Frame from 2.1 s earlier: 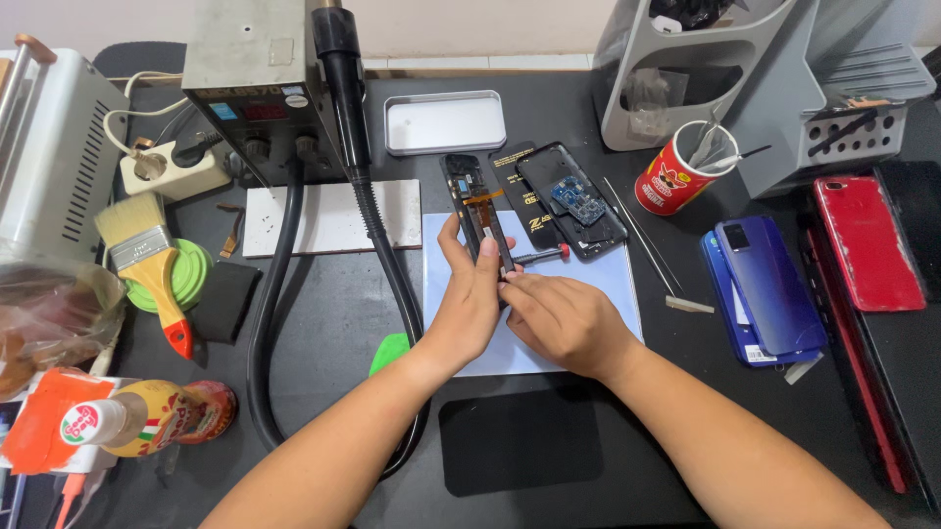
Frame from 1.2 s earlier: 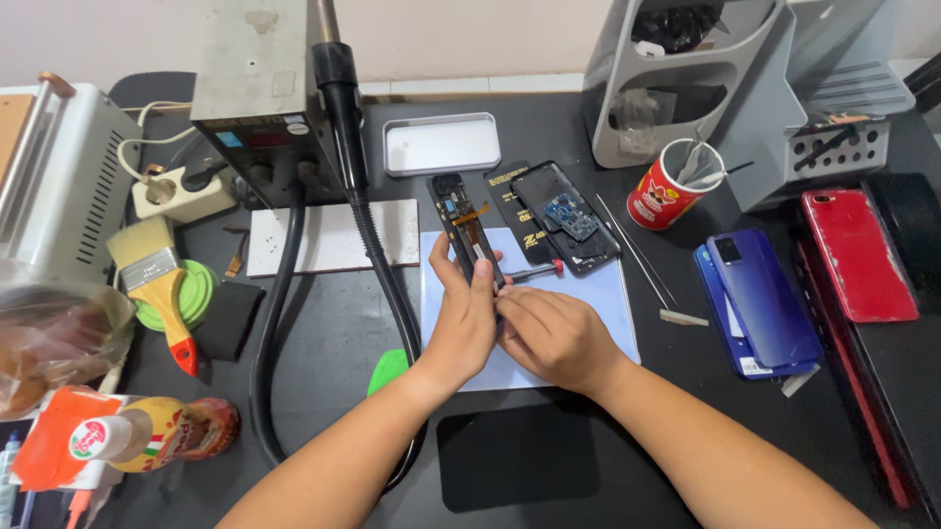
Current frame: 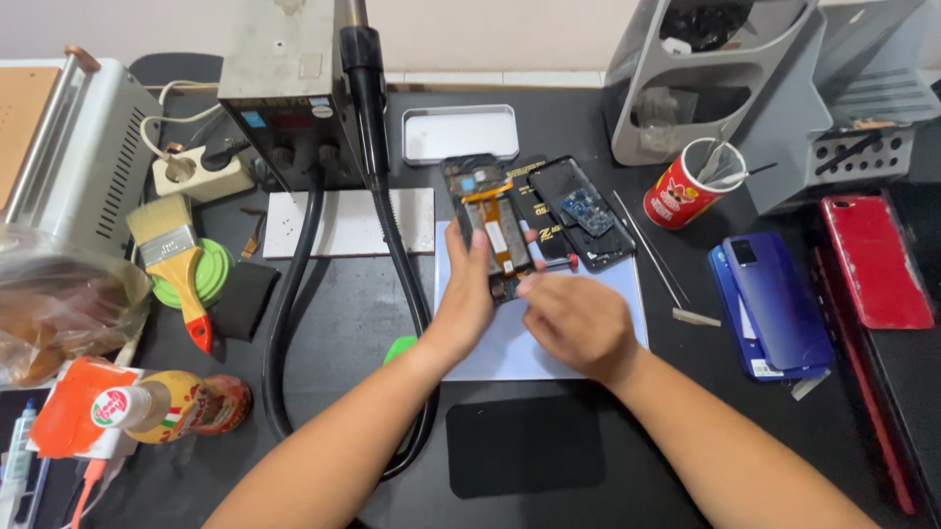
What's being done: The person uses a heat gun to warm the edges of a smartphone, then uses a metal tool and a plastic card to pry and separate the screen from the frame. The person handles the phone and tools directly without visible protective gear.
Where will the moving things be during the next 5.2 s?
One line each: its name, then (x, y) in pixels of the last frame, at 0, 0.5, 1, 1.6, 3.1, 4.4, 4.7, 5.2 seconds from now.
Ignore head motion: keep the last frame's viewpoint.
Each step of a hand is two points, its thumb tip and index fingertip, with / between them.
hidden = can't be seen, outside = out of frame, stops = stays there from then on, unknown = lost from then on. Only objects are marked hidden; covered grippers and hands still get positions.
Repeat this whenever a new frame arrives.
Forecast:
long metal tweezers: (650, 248) (650, 248) (647, 244) (697, 204) (618, 241) (577, 274) (604, 301) (650, 234)
left hand: (475, 231)/(483, 206) (464, 218)/(487, 193) (501, 244)/(485, 200) (505, 258)/(477, 193) (530, 283)/(490, 204) (514, 271)/(491, 206) (495, 240)/(474, 200) (491, 231)/(484, 200)
right hand: (532, 297)/(527, 284) (553, 273)/(568, 244) (650, 266)/(669, 260) (643, 224)/(654, 206) (592, 254)/(588, 245) (539, 290)/(576, 288) (559, 280)/(592, 281) (613, 231)/(626, 228)

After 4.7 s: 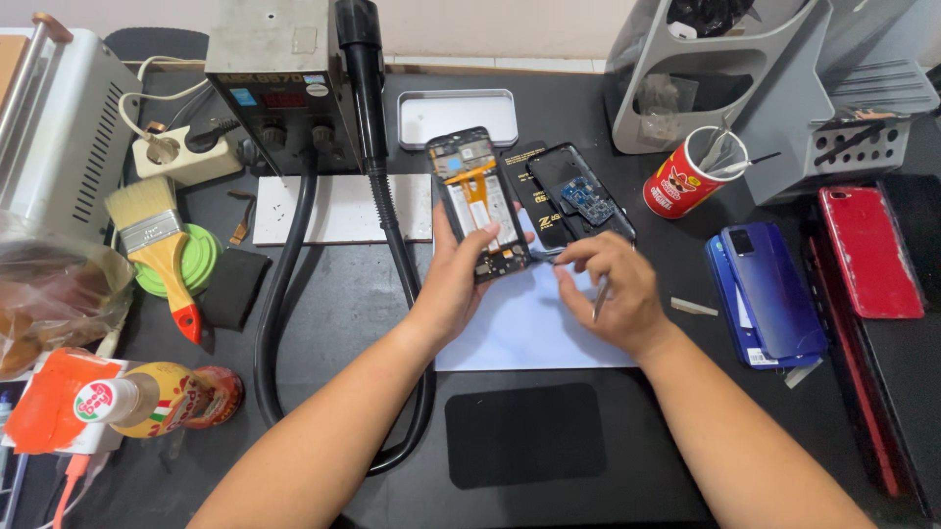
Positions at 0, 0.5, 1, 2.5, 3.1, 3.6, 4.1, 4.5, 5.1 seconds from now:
opened black smartphone: (479, 204) (482, 204) (545, 260) (477, 213) (466, 195) (548, 266) (524, 302) (503, 282) (479, 265)
long metal tweezers: (603, 291) (648, 224) (691, 206) (566, 277) (608, 243) (675, 211) (636, 212) (672, 236) (636, 254)
left hand: (492, 229)/(470, 188) (488, 220)/(480, 188) (521, 271)/(537, 247) (467, 227)/(475, 184) (470, 238)/(441, 179) (461, 207)/(528, 243) (526, 253)/(572, 269) (508, 235)/(553, 266) (444, 225)/(529, 214)
right hand: (556, 269)/(590, 271) (610, 221)/(623, 217) (625, 227)/(632, 238) (545, 285)/(547, 271) (585, 246)/(604, 242) (627, 223)/(645, 229) (568, 260)/(606, 252) (664, 228)/(626, 245) (602, 250)/(608, 214)

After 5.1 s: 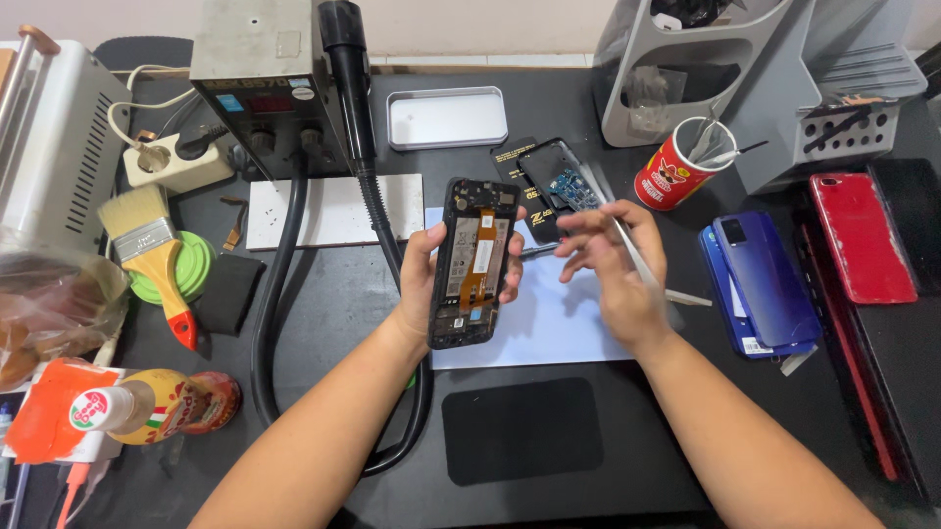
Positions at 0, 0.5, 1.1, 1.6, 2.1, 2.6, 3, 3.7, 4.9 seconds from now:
opened black smartphone: (473, 263) (464, 259) (470, 260) (471, 258) (476, 269) (480, 284) (483, 285) (512, 276) (456, 274)
long metal tweezers: (631, 247) (607, 248) (609, 253) (591, 223) (579, 255) (570, 253) (570, 253) (590, 267) (609, 273)
left hand: (437, 224)/(522, 211) (421, 211)/(514, 207) (434, 212)/(516, 209) (444, 211)/(513, 209) (469, 226)/(514, 218) (465, 245)/(522, 229) (479, 268)/(517, 226) (534, 330)/(529, 234) (405, 211)/(493, 196)
right hand: (596, 244)/(602, 208) (600, 353)/(582, 182) (628, 338)/(570, 196) (756, 292)/(577, 202) (575, 250)/(576, 229) (563, 257)/(561, 239) (562, 256)/(560, 241) (578, 267)/(573, 252) (576, 270)/(575, 255)

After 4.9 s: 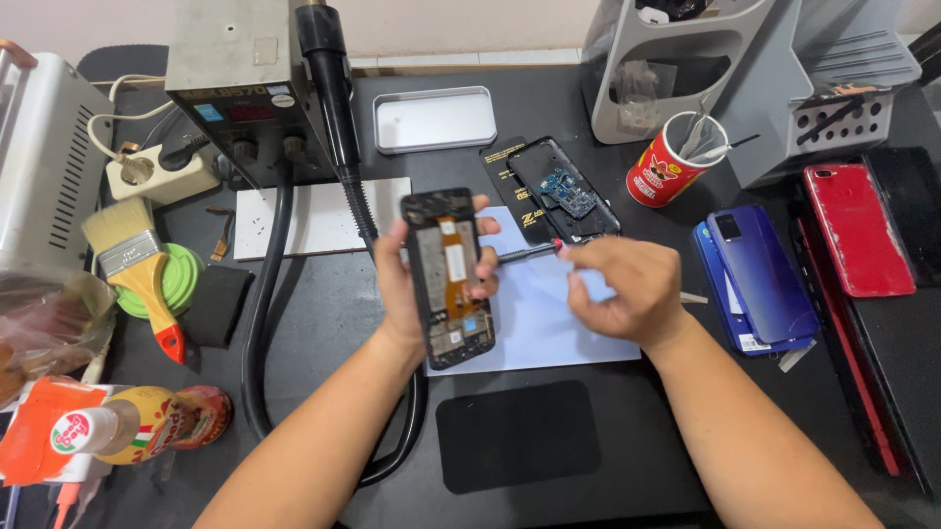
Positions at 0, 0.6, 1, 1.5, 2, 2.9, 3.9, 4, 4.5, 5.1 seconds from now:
opened black smartphone: (448, 278) (433, 272) (435, 276) (442, 281) (451, 288) (499, 313) (496, 325) stops
long metal tweezers: (603, 273) (532, 308) (533, 303) (534, 304) (538, 288) (574, 276) (600, 295) stops
left hand: (394, 216)/(483, 198) (377, 208)/(477, 194) (382, 209)/(482, 198) (386, 211)/(496, 212) (412, 229)/(501, 212) (551, 355)/(544, 269) (363, 214)/(350, 186) (370, 213)/(354, 186) (377, 215)/(360, 171) (369, 243)/(357, 226)
right hand: (570, 271)/(568, 255) (527, 317)/(519, 308) (527, 314)/(519, 305) (521, 318)/(515, 300) (528, 296)/(528, 283) (565, 285)/(561, 267) (538, 341)/(535, 269) (541, 341)/(538, 271) (547, 337)/(544, 271) (545, 328)/(546, 270)

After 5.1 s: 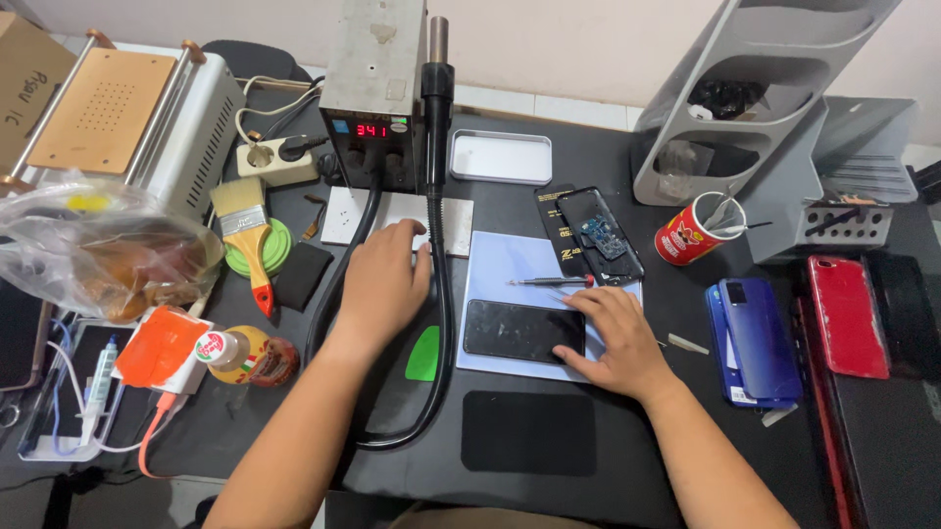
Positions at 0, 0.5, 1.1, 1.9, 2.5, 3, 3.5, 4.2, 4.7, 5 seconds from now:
black heat gun with hose: (437, 113) (437, 113) (437, 113) (437, 108) (432, 91) (446, 40) (430, 144) (426, 289) (462, 288) (555, 271)
left hand: (425, 245)/(419, 229) (521, 322)/(523, 295) (391, 206)/(412, 174) (427, 134)/(466, 95) (416, 185)/(398, 141) (485, 442)/(518, 421) (352, 232)/(325, 119) (407, 271)/(404, 278) (482, 252)/(467, 291) (597, 258)/(574, 292)
right hand: (559, 349)/(570, 297) (553, 340)/(563, 303) (564, 327)/(574, 298) (479, 229)/(471, 209) (411, 122)/(397, 136) (440, 52)/(407, 75) (384, 167)/(355, 157) (584, 328)/(597, 298) (642, 299)/(649, 292) (632, 306)/(634, 300)

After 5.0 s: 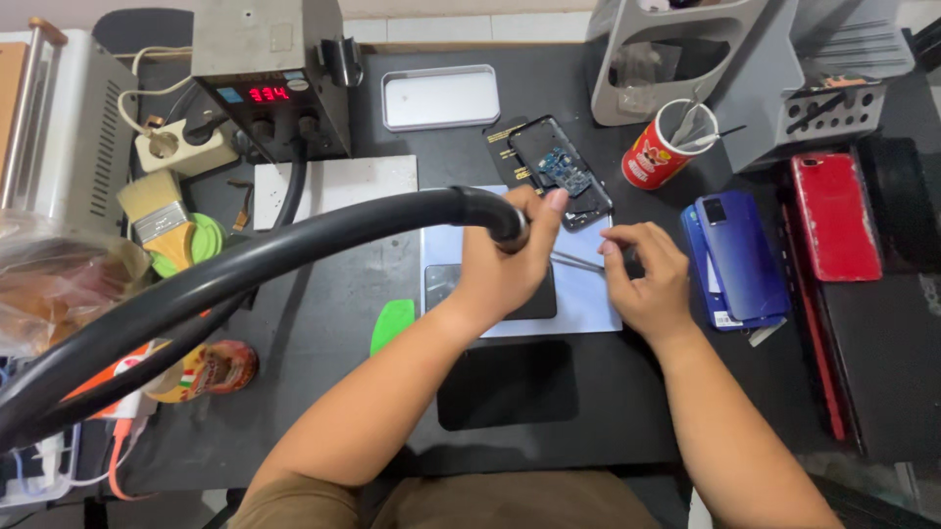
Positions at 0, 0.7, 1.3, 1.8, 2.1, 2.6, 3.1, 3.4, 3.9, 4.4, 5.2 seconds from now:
long metal tweezers: (591, 266) (591, 266) (591, 266) (591, 266) (564, 248) (571, 232) stops
black heat gun with hose: (510, 226) (389, 322) (505, 248) (459, 306) (437, 282) (527, 278) (392, 288) (456, 229) (455, 322) (383, 248) (409, 351)
left hand: (559, 201)/(540, 242) (418, 278)/(410, 320) (547, 212)/(534, 251) (500, 263)/(484, 306) (474, 242)/(464, 287) (574, 249)/(546, 289) (422, 247)/(414, 291) (484, 190)/(481, 231) (500, 285)/(484, 325) (407, 201)/(407, 246) (449, 306)/(437, 342)
right hand: (609, 243)/(611, 236) (612, 244)/(618, 227) (627, 236)/(636, 220) (591, 271)/(596, 245) (587, 262)/(588, 251) (649, 218)/(654, 206) (649, 219)/(660, 207) (653, 217)/(663, 205) (662, 218)/(669, 209) (666, 216)/(675, 209) (672, 220)/(684, 213)

